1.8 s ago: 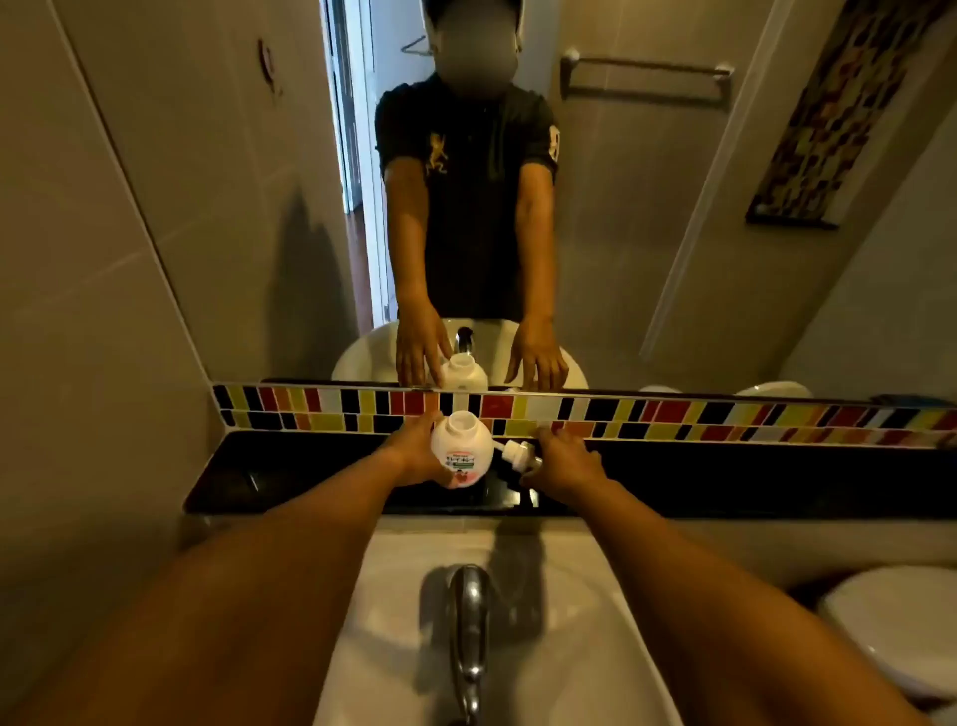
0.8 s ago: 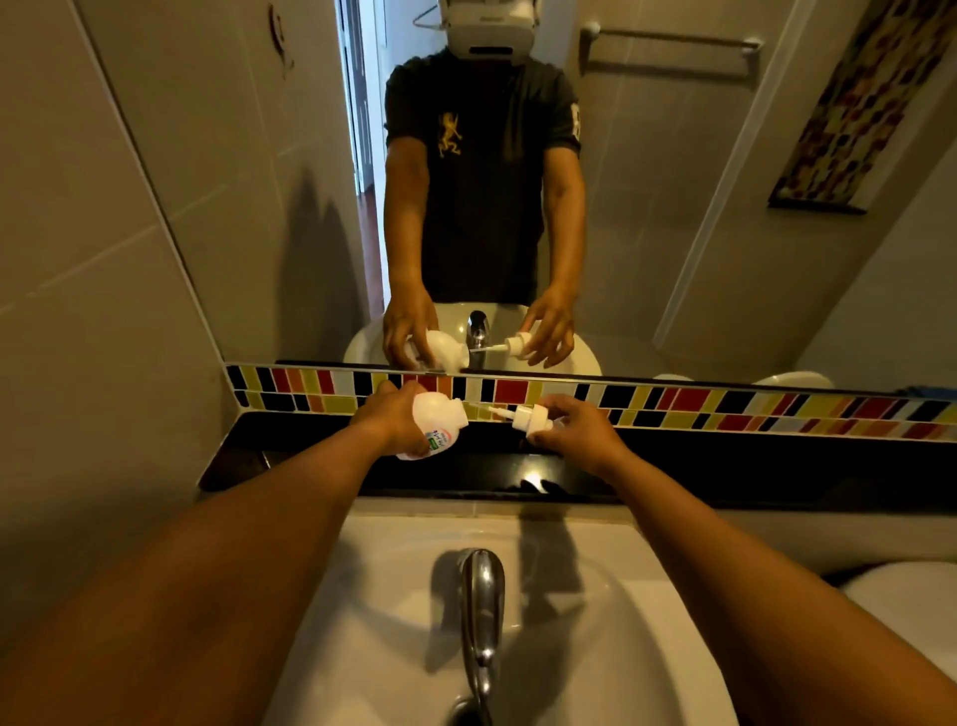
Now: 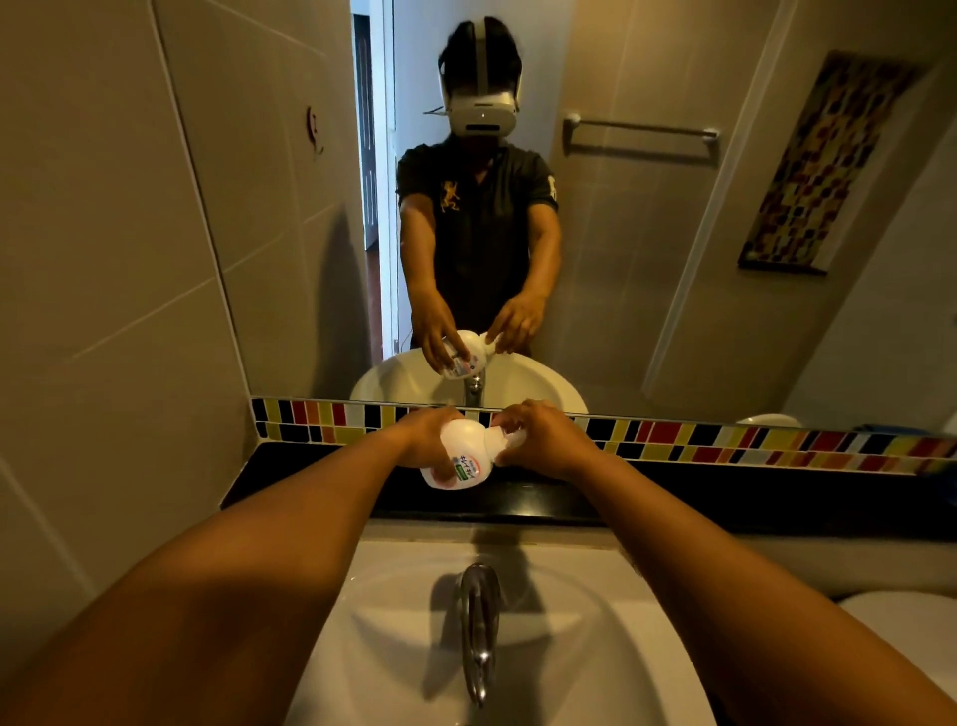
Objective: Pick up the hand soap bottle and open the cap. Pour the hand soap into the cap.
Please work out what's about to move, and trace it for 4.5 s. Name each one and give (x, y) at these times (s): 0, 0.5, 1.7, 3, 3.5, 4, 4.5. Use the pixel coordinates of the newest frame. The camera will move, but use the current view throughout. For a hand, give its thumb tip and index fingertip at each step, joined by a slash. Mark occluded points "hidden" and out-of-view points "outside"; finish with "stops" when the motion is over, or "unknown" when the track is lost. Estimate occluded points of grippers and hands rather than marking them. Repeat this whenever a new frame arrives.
white hand soap bottle: (462, 454) (471, 444) (487, 430) stops
white pump cap: (507, 440) (524, 412) (540, 384) stops
left hand: (453, 479)/(463, 426) (467, 470)/(472, 422) (486, 454)/(487, 407) stops
right hand: (495, 463)/(494, 428) (508, 415)/(536, 374) (517, 404)/(514, 397) (513, 396)/(512, 401) (514, 403)/(511, 404) (516, 405)/(515, 405) (512, 398)/(512, 402)

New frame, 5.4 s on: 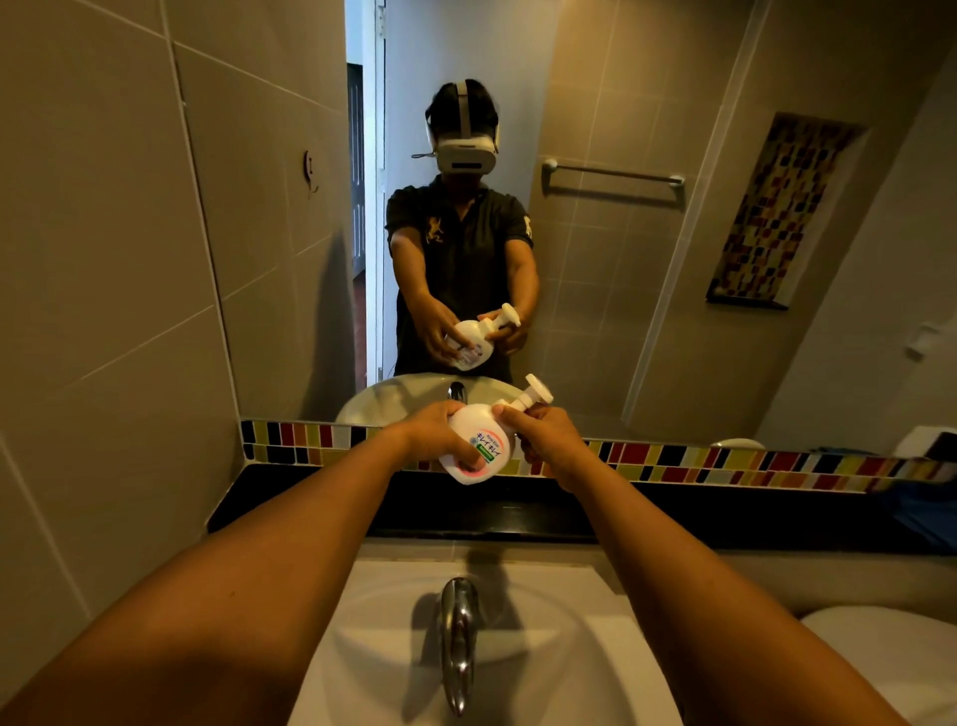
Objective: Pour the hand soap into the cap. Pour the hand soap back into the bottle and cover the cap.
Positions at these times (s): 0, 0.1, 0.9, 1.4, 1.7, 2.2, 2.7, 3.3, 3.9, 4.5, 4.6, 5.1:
white hand soap bottle: (478, 443) (481, 447) (503, 452) (505, 458) (491, 460) (483, 478) (473, 480) (470, 478) (471, 477) (470, 485) stops
white pump cap: (528, 397) (529, 398) (553, 400) (549, 402) (525, 399) (513, 422) (504, 431) (500, 428) (501, 435) (492, 430) stops
left hand: (481, 460)/(478, 426) (486, 463)/(482, 432) (507, 457)/(500, 435) (511, 470)/(499, 434) (493, 469)/(491, 446) (481, 488)/(481, 467) (477, 497)/(465, 458) (472, 492)/(465, 458) (474, 495)/(462, 452) (470, 501)/(466, 468) stops
right hand: (499, 409)/(499, 425) (501, 409)/(501, 426) (511, 406)/(517, 417) (508, 413)/(516, 418) (504, 406)/(503, 424) (522, 402)/(512, 419) (506, 411)/(523, 434) (506, 416)/(503, 415) (500, 414)/(511, 436) (501, 428)/(489, 421) (499, 427)/(487, 422) (494, 429)/(487, 429)

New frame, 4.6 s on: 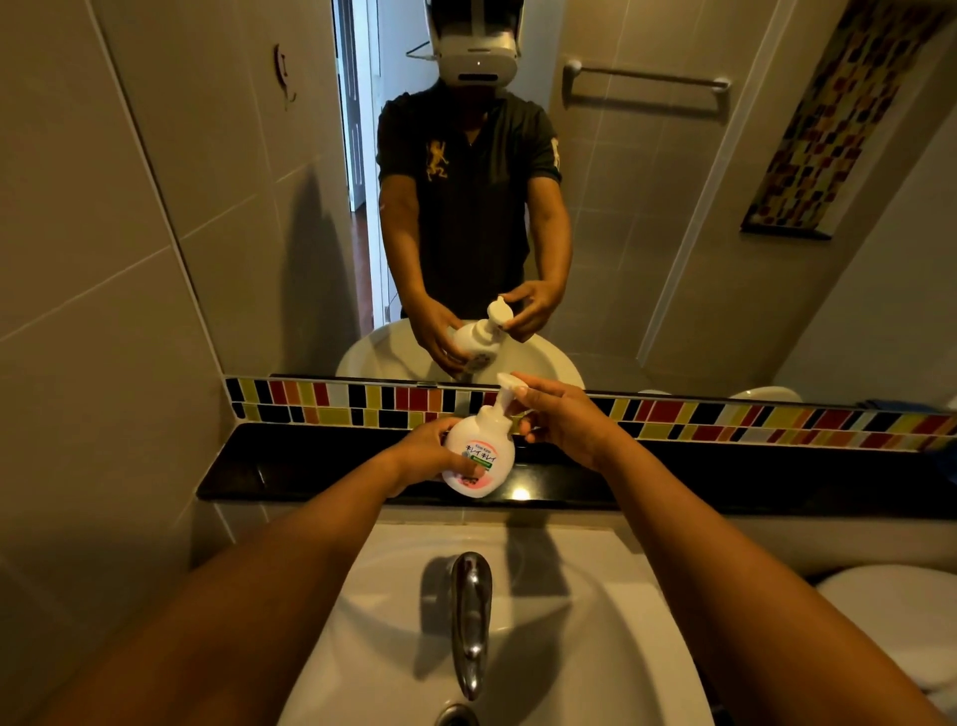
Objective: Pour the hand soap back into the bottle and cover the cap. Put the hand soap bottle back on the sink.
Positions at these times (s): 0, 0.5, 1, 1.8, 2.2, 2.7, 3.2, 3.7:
white pump cap: (505, 394) (502, 398) (500, 392) (494, 389) (487, 393) stops
right hand: (516, 391)/(502, 384) (509, 393)/(502, 391) (517, 416)/(509, 390) (491, 463)/(492, 430) (488, 461)/(491, 425) (486, 455)/(488, 418) (481, 405)/(484, 378) (483, 403)/(484, 377)

